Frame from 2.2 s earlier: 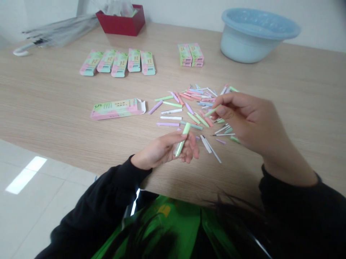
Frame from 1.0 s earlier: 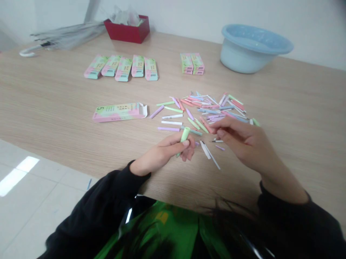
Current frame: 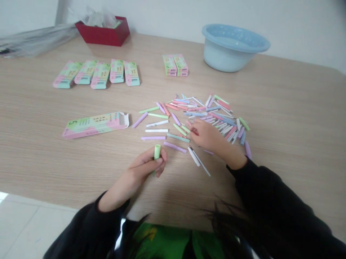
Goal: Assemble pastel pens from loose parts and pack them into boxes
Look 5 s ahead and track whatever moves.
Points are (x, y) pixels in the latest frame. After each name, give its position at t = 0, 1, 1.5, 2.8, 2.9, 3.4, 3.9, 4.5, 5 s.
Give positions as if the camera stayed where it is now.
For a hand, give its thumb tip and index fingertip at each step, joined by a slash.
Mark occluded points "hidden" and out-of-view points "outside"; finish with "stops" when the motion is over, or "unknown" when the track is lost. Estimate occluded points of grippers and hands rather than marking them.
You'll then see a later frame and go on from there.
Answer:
green pen rear barrel: (157, 155) (154, 154) (157, 156) (180, 171) (179, 171) (176, 169) hidden hidden hidden
white pen refill: hidden hidden hidden (204, 156) (197, 160) (189, 158) (180, 161) (145, 149) (143, 152)
left hand: (164, 157)/(166, 162) (162, 155)/(165, 165) (163, 157)/(166, 168) (189, 176)/(191, 185) (188, 176)/(187, 187) (185, 174)/(190, 177) (178, 165)/(166, 187) (142, 155)/(138, 176) (141, 155)/(138, 175)
right hand: (193, 132)/(191, 136) (195, 116)/(197, 120) (205, 123)/(202, 126) (190, 162)/(195, 185) (186, 168)/(190, 183) (187, 166)/(182, 165) (203, 154)/(200, 144) (204, 134)/(198, 137) (192, 119)/(190, 123)

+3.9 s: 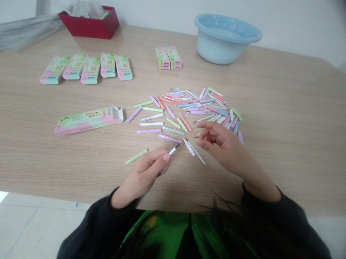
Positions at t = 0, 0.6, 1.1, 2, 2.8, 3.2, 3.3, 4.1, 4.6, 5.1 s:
green tapered pen front barrel: (174, 123) (174, 123) (174, 123) (174, 123) (174, 123) (174, 123) (171, 122) (163, 121) (169, 118) (164, 142)
white pen refill: (174, 150) (139, 141) (138, 144) (158, 150) (160, 151) (146, 142) (141, 140) (155, 145) (157, 146) hidden
left hand: (172, 153)/(161, 174) (137, 146)/(134, 167) (136, 147)/(135, 167) (154, 153)/(148, 169) (157, 154)/(152, 169) (144, 146)/(142, 165) (140, 145)/(140, 163) (152, 148)/(151, 167) (154, 150)/(153, 168) (161, 161)/(165, 169)
right hand: (197, 142)/(193, 134) (198, 125)/(193, 129) (187, 112)/(185, 116) (173, 137)/(174, 143) (165, 146)/(162, 152) (175, 120)/(175, 122) (173, 123)/(175, 125) (161, 123)/(161, 116) (166, 119)/(165, 111) (161, 147)/(161, 143)

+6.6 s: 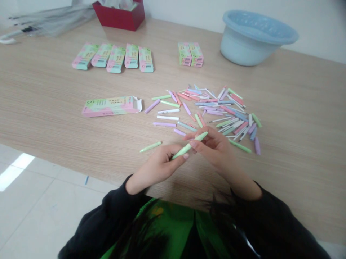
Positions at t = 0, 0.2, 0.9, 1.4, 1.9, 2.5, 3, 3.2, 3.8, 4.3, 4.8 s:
green pen rear barrel: (181, 152) (179, 156) (179, 152) (184, 147) (184, 149) (184, 151) (193, 143) (200, 141) (175, 94) (184, 90) (156, 93)
green tapered pen front barrel: (199, 138) (200, 137) (202, 140) (201, 140) (201, 141) (201, 141) (234, 131) (244, 135) hidden hidden hidden
open pink and green pen box: (112, 106) (112, 106) (112, 106) (112, 106) (112, 106) (112, 106) (112, 106) (115, 104) (144, 117) (145, 119) (136, 119)
left hand: (190, 157)/(186, 167) (185, 154)/(187, 166) (183, 145)/(186, 157) (184, 149)/(184, 154) (184, 147)/(189, 151) (183, 147)/(184, 165) (145, 116)/(144, 102) (127, 112)/(118, 93) (152, 137)/(152, 103) (151, 141)/(152, 108) (146, 141)/(145, 109)
right hand: (189, 143)/(194, 144) (193, 141)/(198, 143) (193, 141)/(200, 144) (191, 143)/(200, 145) (190, 144)/(199, 146) (191, 143)/(199, 146) (218, 134)/(222, 137) (226, 136)/(231, 135) (209, 91)/(219, 78) (213, 89)/(229, 73) (184, 86)/(197, 69)

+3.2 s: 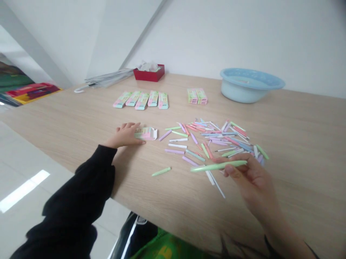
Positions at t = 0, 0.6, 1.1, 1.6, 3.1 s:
green pen rear barrel: (204, 168) (184, 137) (190, 134) (174, 136) hidden
green tapered pen front barrel: (232, 164) (217, 131) (226, 125) (204, 124) (166, 149)
open pink and green pen box: (139, 134) (162, 146) (162, 148) (156, 148) (151, 151)
left hand: (146, 140)/(142, 125) (166, 162)/(168, 135) (165, 165)/(168, 139) (162, 165)/(163, 140) (162, 170)/(162, 140)
right hand: (225, 165)/(230, 164) (202, 137)/(207, 131) (205, 135)/(212, 129) (189, 133)/(195, 126) (165, 152)/(166, 142)

